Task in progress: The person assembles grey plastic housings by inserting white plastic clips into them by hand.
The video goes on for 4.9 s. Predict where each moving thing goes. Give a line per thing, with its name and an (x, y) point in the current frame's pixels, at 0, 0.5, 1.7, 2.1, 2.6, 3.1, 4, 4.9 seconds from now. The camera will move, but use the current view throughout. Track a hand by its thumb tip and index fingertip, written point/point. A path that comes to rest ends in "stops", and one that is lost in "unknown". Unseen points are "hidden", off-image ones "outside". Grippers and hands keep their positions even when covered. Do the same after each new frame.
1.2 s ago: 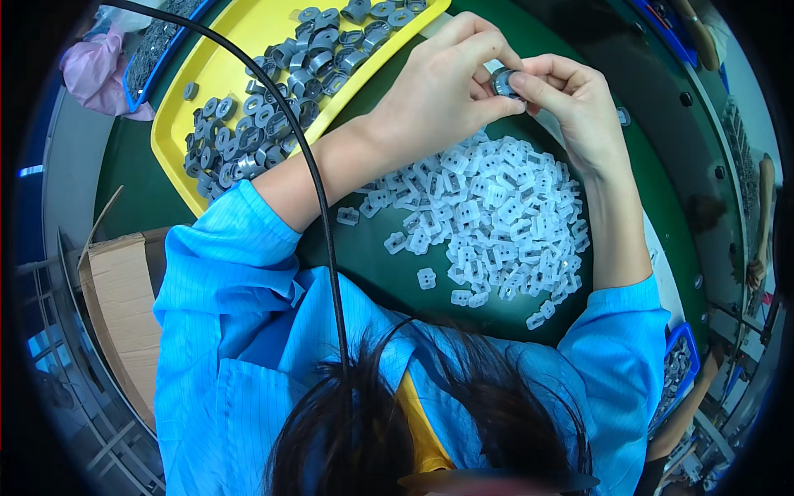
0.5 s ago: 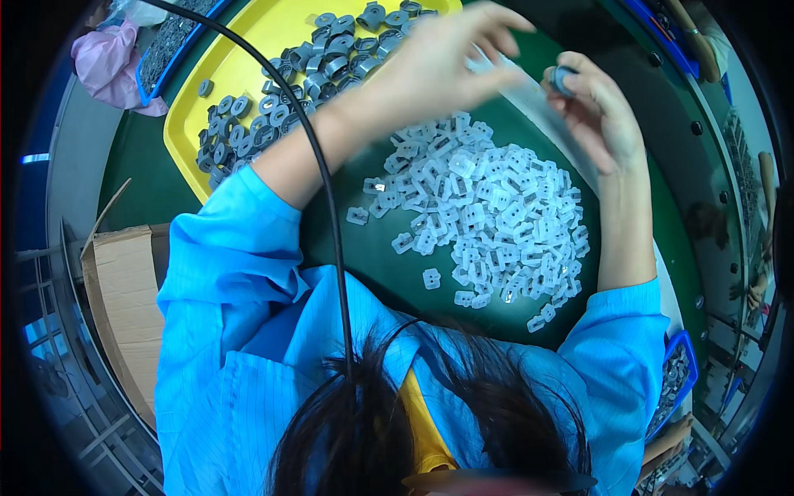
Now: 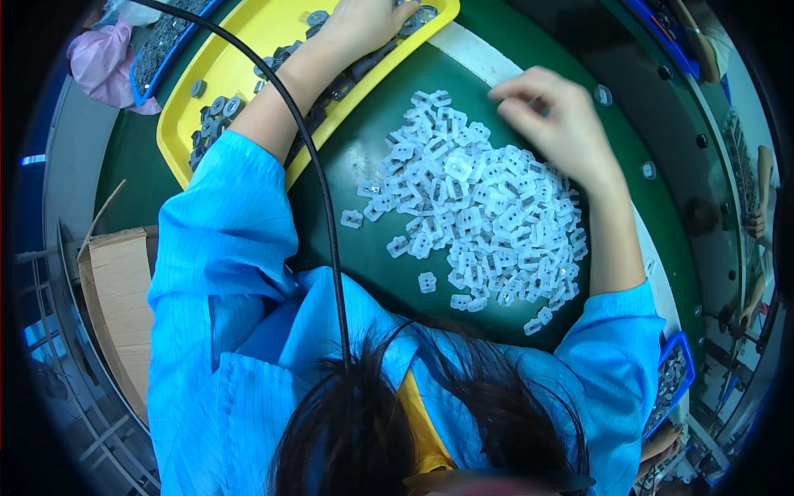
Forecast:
grey plastic housing: hidden (495, 61) (534, 82) (537, 85) (562, 72) (659, 205) stops
grey plastic housing: hidden (466, 66) (493, 72) (495, 74) (492, 72) (499, 66) (520, 90) (576, 93)
left hand: (412, 3)/outside (497, 74)/(498, 51) (522, 88)/(524, 72) (522, 87)/(524, 68) (508, 62)/(508, 55) (504, 80)/(512, 51) (525, 111)/(535, 70) (501, 78)/(516, 47)
right hand: (518, 109)/(510, 92) (511, 139)/(519, 137) (531, 91)/(536, 63) (533, 90)/(534, 66) (566, 78)/(559, 58) (528, 163)/(523, 148) (523, 87)/(530, 75) (581, 92)/(577, 76)

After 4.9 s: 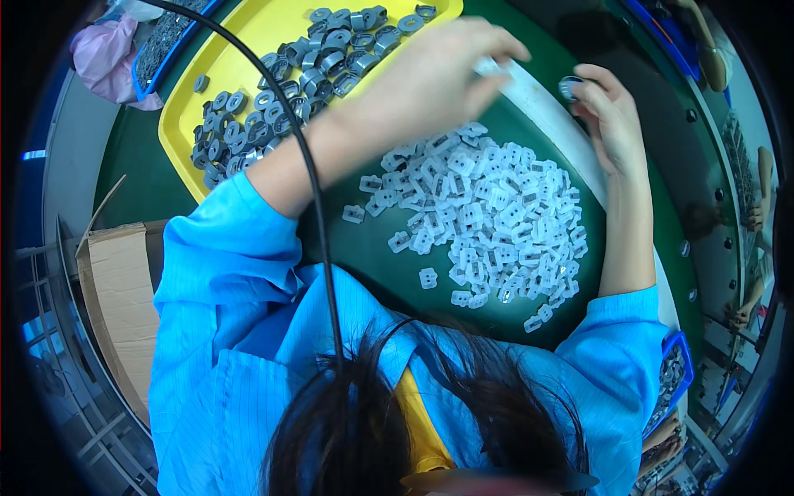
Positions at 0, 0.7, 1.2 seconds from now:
grey plastic housing: (571, 88) (611, 111) (611, 111)
left hand: (496, 74)/(511, 44) (455, 3)/outside (502, 97)/(502, 62)
right hand: (576, 88)/(572, 72) (453, 122)/(473, 123) (515, 80)/(517, 80)

